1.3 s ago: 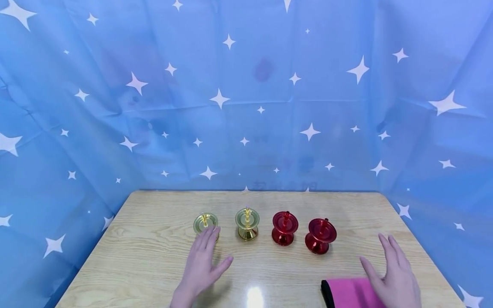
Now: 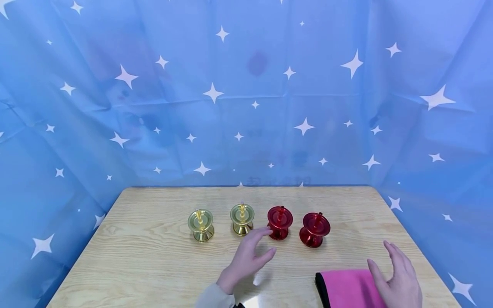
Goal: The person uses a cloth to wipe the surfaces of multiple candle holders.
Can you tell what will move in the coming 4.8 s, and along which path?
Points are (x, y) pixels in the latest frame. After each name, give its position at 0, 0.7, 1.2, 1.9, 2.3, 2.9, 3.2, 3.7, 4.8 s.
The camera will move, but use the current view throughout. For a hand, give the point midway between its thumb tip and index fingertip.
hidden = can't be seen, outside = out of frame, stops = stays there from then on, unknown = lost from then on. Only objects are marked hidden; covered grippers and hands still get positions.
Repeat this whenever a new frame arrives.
red metallic candle holder: (314, 230) (314, 230) (314, 230) (314, 230) (316, 228) (317, 230) (317, 233) (319, 235) (307, 243)
left hand: (280, 241) (304, 245) (316, 240) (319, 236) (319, 235) (322, 235) (322, 238) (322, 243) (314, 249)
right hand: (385, 252) (386, 263) (392, 271) (389, 278) (386, 283) (383, 286) (380, 292) (377, 290) (371, 278)

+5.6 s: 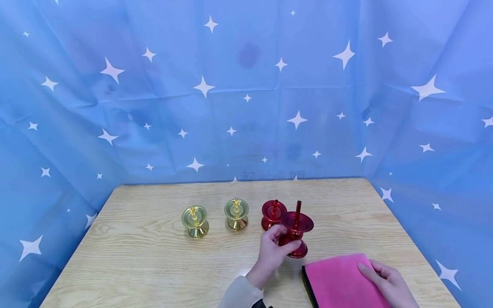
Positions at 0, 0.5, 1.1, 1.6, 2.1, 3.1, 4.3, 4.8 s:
red metallic candle holder: (296, 232) (282, 225) (277, 221) (276, 223) (277, 225) (279, 225) (284, 224) (278, 226)
pink cloth with black trim: (344, 282) (336, 271) (325, 250) (307, 245) (308, 239) (302, 225) (306, 226) (317, 234)
left hand: (303, 238) (288, 232) (282, 226) (280, 228) (281, 226) (285, 227) (290, 227) (282, 229)
right hand: (363, 265) (358, 253) (345, 228) (327, 218) (307, 220) (316, 210) (321, 208) (329, 214)

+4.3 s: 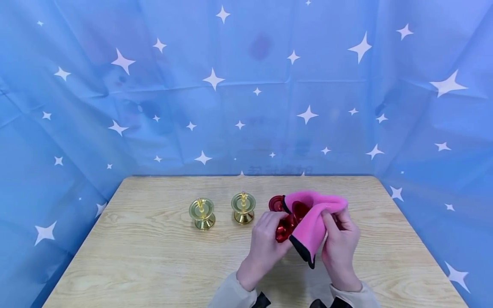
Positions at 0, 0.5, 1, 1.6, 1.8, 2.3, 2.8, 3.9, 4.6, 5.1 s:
red metallic candle holder: (292, 221) (286, 222) (289, 224) (283, 221) (283, 220) (284, 224) (288, 224) (291, 227) (286, 225) (296, 239)
pink cloth with black trim: (314, 223) (325, 232) (319, 237) (310, 248) (312, 245) (325, 247) (341, 239) (335, 239) (324, 257) (326, 233)
left hand: (299, 223) (290, 225) (294, 226) (286, 221) (287, 222) (287, 224) (291, 227) (293, 230) (290, 228) (297, 244)
right hand: (331, 206) (339, 213) (321, 222) (316, 229) (318, 227) (316, 228) (322, 228) (322, 225) (317, 236) (324, 223)

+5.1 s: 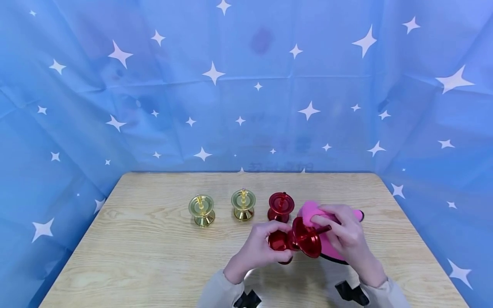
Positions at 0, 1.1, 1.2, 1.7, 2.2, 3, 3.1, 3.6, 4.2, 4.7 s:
red metallic candle holder: (297, 238) (284, 225) (282, 225) (285, 223) (290, 225) (288, 216) (290, 215) (293, 214) (300, 209) (301, 213)
pink cloth with black trim: (328, 233) (312, 257) (314, 259) (309, 250) (297, 260) (294, 260) (295, 259) (298, 259) (298, 256) (302, 253)
left hand: (298, 243) (286, 225) (286, 225) (291, 227) (297, 229) (292, 224) (293, 226) (290, 226) stops
right hand: (326, 222) (306, 226) (305, 229) (323, 220) (311, 217) (307, 223) (309, 222) (313, 221) (318, 218) (315, 213)

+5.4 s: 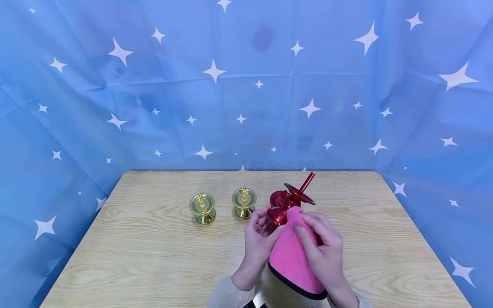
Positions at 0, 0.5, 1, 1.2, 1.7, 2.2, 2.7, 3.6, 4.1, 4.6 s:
red metallic candle holder: (292, 202) (289, 204) (285, 200) (292, 205) (288, 205) (290, 206) (288, 202) (281, 212) (284, 209) (294, 202)
pink cloth with black trim: (296, 256) (303, 249) (302, 260) (302, 255) (306, 262) (307, 262) (301, 263) (299, 261) (300, 263) (325, 258)
left hand: (284, 217) (282, 218) (280, 215) (285, 219) (282, 218) (282, 220) (281, 215) (294, 213) (298, 211) (305, 205)
right hand: (302, 221) (306, 217) (302, 220) (303, 218) (301, 224) (307, 221) (306, 228) (315, 228) (319, 230) (350, 229)

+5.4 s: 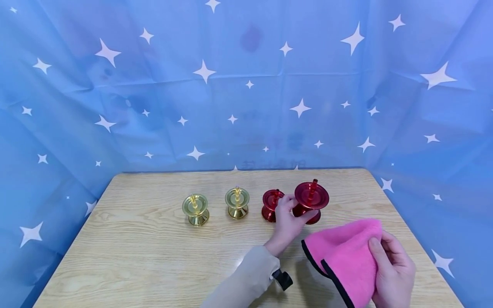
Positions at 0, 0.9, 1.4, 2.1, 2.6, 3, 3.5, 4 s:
red metallic candle holder: (310, 201) (320, 209) (320, 212) stops
pink cloth with black trim: (347, 258) (358, 265) (360, 267) (360, 266) (359, 266) (352, 262) (347, 262) (342, 262)
left hand: (319, 206) (328, 214) (327, 217) (328, 220) (321, 221) (308, 223) (290, 225) (278, 216)
right hand: (377, 232) (390, 242) (392, 244) (391, 244) (388, 243) (381, 239) (375, 238) (370, 238)

